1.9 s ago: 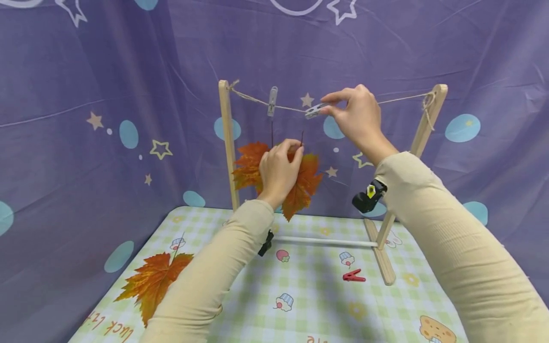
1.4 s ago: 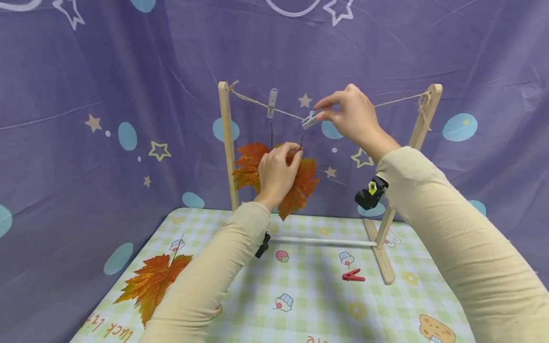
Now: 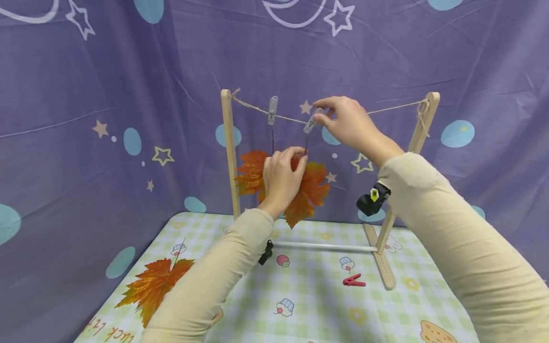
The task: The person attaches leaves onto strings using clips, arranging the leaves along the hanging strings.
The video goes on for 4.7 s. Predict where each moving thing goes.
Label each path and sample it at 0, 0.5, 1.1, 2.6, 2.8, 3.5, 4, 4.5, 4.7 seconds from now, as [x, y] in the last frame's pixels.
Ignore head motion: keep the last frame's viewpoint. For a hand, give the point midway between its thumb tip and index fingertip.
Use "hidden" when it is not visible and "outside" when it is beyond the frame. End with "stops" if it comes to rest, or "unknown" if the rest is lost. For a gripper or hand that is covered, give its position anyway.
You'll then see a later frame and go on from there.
orange maple leaf: [307, 189] [315, 180] stops
left hand: [301, 153] [301, 157] [309, 181] [278, 228] [268, 231] [237, 239] [217, 242] [200, 245] [193, 244]
right hand: [307, 112] [323, 112] [341, 132] [358, 186] [358, 194] [349, 222] [341, 239] [340, 246] [342, 247]

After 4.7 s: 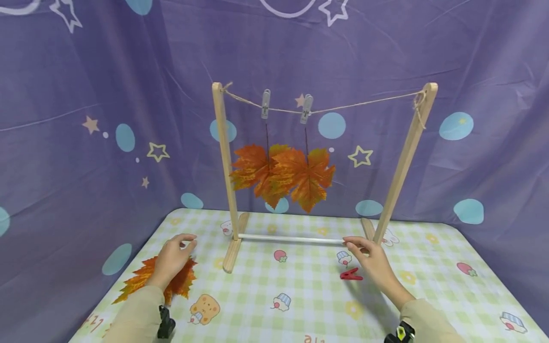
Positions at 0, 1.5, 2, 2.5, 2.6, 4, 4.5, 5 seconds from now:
orange maple leaf: [150, 278] [171, 278] [172, 278] [173, 278] [173, 276] [185, 270] [203, 269] [209, 271]
left hand: [190, 240] [167, 254] unknown
right hand: [339, 242] [338, 253] [338, 254] [338, 253] [338, 253] [344, 261] [344, 269] [343, 274]

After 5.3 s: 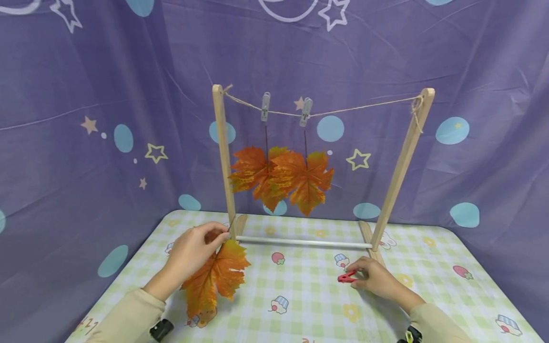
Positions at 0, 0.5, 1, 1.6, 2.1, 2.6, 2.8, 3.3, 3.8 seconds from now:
orange maple leaf: [215, 275] [228, 281] [248, 285] [275, 281] [298, 265] [317, 247] [322, 241] [335, 218] [341, 202]
left hand: [224, 235] [239, 241] [258, 247] [285, 245] [304, 233] [318, 214] [322, 206] [333, 186] [337, 168]

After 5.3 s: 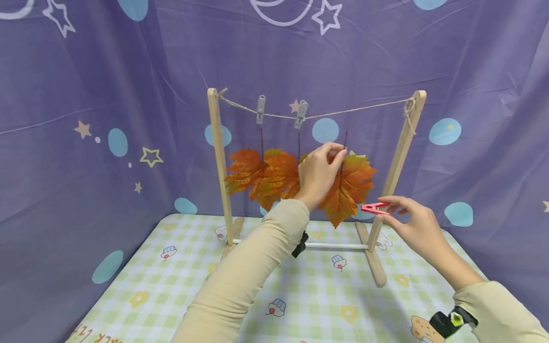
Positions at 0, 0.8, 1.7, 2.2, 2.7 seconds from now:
red clothespin: [374, 208] [372, 164] [366, 127] [365, 109] [362, 104]
right hand: [372, 209] [371, 163] [364, 126] [365, 107] [360, 100]

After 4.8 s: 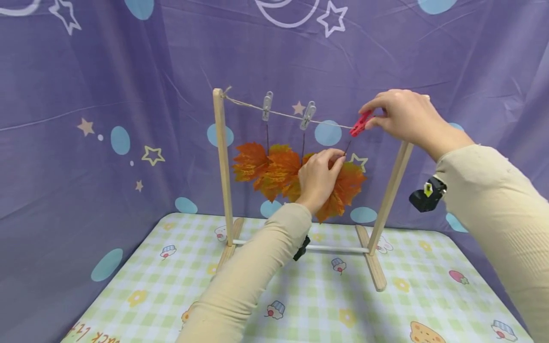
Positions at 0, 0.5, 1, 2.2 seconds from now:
orange maple leaf: [339, 187] [342, 184] [352, 181] [352, 181]
red clothespin: [361, 124] [360, 119] [357, 113] [357, 113]
right hand: [356, 120] [354, 112] [362, 108] unknown

